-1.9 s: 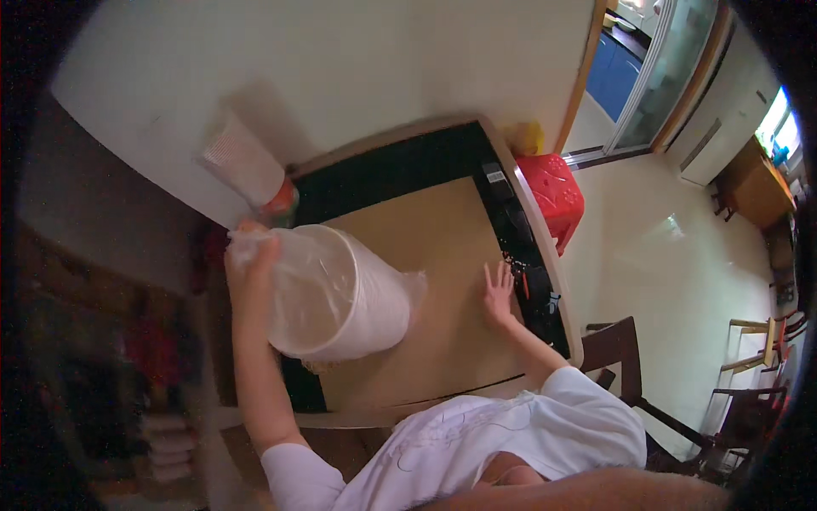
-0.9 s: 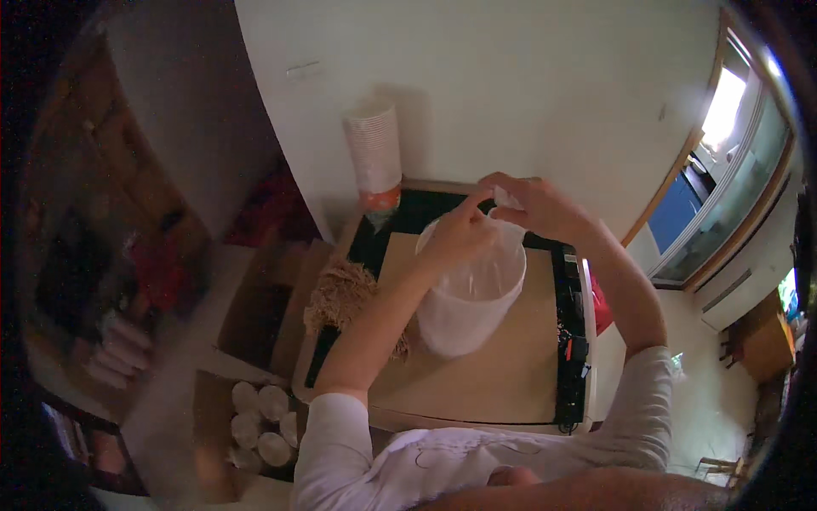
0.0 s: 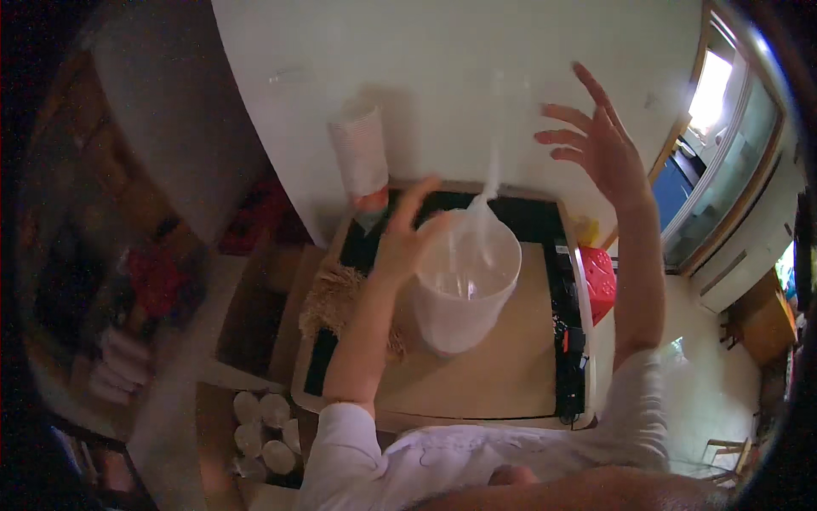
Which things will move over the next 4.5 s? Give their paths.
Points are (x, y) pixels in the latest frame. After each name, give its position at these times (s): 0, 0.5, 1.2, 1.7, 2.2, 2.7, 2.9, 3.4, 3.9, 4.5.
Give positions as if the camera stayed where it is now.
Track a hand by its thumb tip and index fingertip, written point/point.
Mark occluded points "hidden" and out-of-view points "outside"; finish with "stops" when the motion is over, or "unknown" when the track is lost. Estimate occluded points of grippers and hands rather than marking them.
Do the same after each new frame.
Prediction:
stack of orange printed paper buckets: (465, 287) (474, 294) (481, 290) (481, 302) (482, 294) (477, 304) (477, 297) (480, 302) (515, 274) (453, 252)
clear plastic sleeve: (472, 249) (475, 288) (494, 276) (483, 279) (495, 280) (482, 297) (480, 294) (465, 354) (462, 337) (391, 213)
left hand: (446, 216)/(441, 191) (424, 300)/(436, 293) (419, 283)/(432, 273) (427, 305)/(429, 294) (430, 294)/(422, 276) (419, 326)/(410, 313) (413, 301)/(421, 291) (426, 351)/(421, 345) (434, 341)/(420, 340) (460, 200)/(450, 189)
right hand: (606, 112)/(582, 87) (512, 303)/(501, 296) (536, 284)/(522, 275) (501, 314)/(490, 304) (543, 283)/(529, 268) (527, 318)/(519, 311) (552, 282)/(536, 264) (545, 301)/(546, 280) (560, 255)/(563, 251) (506, 303)/(495, 302)

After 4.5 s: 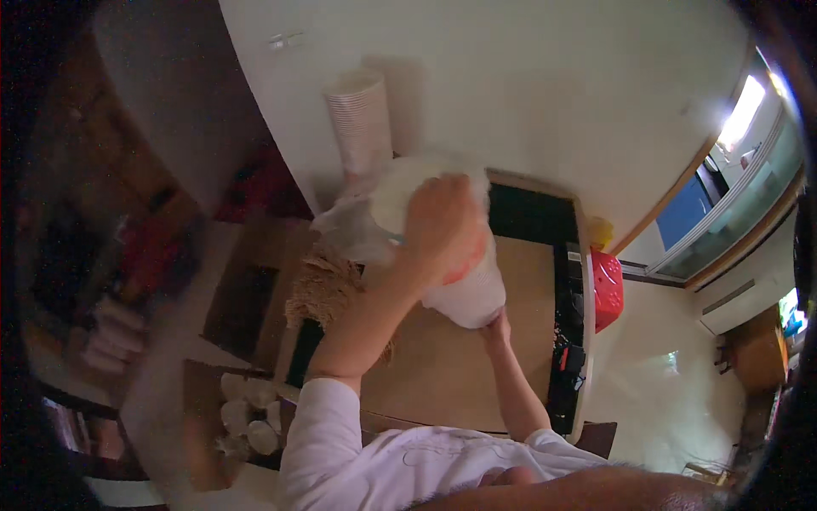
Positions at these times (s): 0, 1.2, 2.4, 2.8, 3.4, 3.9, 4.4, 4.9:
stack of orange printed paper buckets: (457, 255) (511, 254) (511, 254) (511, 254) (511, 254) (502, 259) (483, 246) (427, 227)
clear plastic sleeve: (389, 224) (400, 313) (406, 212) (404, 209) (407, 240) stops
bunch of tan twine cords: (325, 294) (325, 294) (348, 301) (355, 279) (343, 301) stops
left hand: (469, 211)/(459, 197) (217, 233)/(212, 217) (346, 251)/(330, 247) (368, 245)/(363, 230) (424, 287)/(419, 280) (468, 314)/(468, 316) (454, 313)/(456, 319) (406, 299)/(408, 305)
right hand: (507, 305)/(496, 302) (534, 362)/(520, 325) (393, 238)/(384, 223) (388, 250)/(381, 239) (503, 354)/(506, 345) (533, 258)/(546, 241) (526, 239)/(538, 224) (450, 202)/(457, 187)

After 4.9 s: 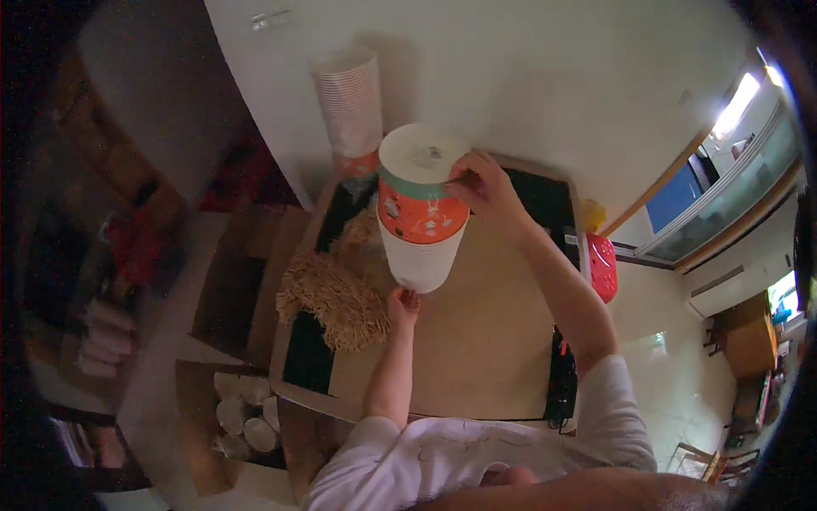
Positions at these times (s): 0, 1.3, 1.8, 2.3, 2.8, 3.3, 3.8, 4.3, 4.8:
single paper bucket with white interior: hidden (462, 356) (480, 349) stops
left hand: (400, 288)/(403, 293) (430, 350)/(422, 354) (365, 321)/(365, 323) (365, 314)/(360, 318) (399, 391)/(398, 394) (361, 317)/(352, 318) (400, 367)/(399, 369) (423, 422)/(419, 423) (398, 432)/(395, 432)
right hand: (454, 191)/(462, 176) (507, 355)/(505, 349) (518, 356)/(526, 342) (531, 370)/(538, 353) (458, 412)/(451, 405) (432, 420)/(426, 413) (458, 414)/(452, 411) (464, 380)/(455, 389) (494, 376)/(486, 385)

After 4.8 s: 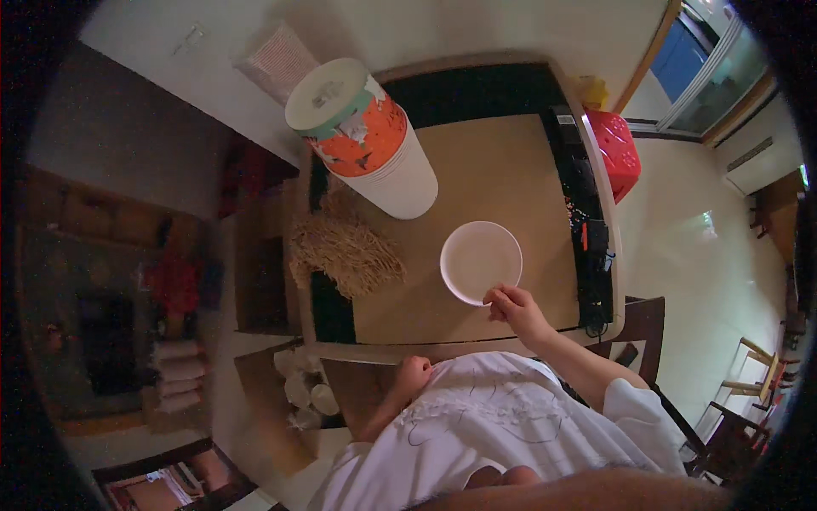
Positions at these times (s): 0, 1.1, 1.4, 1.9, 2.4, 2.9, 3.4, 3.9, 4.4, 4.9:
left hand: (431, 369)/(428, 369) (468, 309)/(468, 304) (466, 302)/(465, 308) (464, 306)/(467, 310) (441, 292)/(441, 291) (440, 291)/(437, 285) (442, 292)/(439, 285) (438, 283)/(446, 293) (440, 280)/(443, 289) (442, 283)/(442, 288)
right hand: (495, 291)/(489, 304) (484, 319)/(480, 310) (478, 316)/(482, 311) (478, 310)/(478, 312) (466, 289)/(467, 285) (457, 283)/(460, 278) (459, 281)/(461, 276) (452, 286)/(453, 284) stops

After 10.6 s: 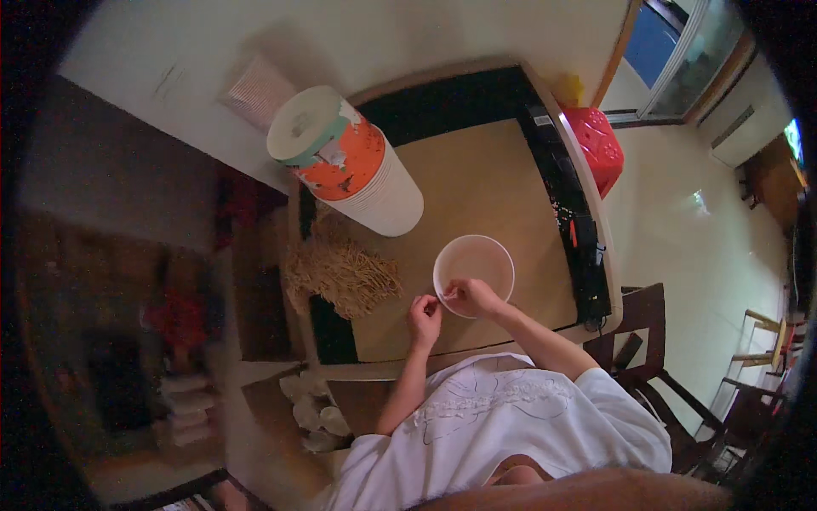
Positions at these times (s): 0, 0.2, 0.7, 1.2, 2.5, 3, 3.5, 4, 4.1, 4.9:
single paper bucket with white interior: (474, 275) (472, 275) (474, 276) (502, 290) (516, 320) (510, 321) stops
single tan twine cord: (513, 307) (512, 307) hidden hidden (471, 293) (479, 283) (475, 271) (469, 283) (457, 297) (467, 300)
left hand: (437, 304)/(434, 302) (421, 312)/(418, 313) (443, 309)/(437, 305) (462, 307)/(452, 289) (454, 278)/(457, 274) (477, 284)/(475, 283) (469, 273)/(468, 272) (458, 274)/(455, 268) (447, 276)/(442, 267) (455, 303)/(454, 304)
right hand: (452, 301)/(451, 294) (455, 314)/(449, 307) (448, 295)/(440, 287) (476, 275)/(468, 276) (484, 283)/(483, 282) (483, 264)/(482, 264) (482, 261)/(479, 256) (480, 275)/(480, 273) (481, 280)/(482, 277) (479, 292)/(478, 291)

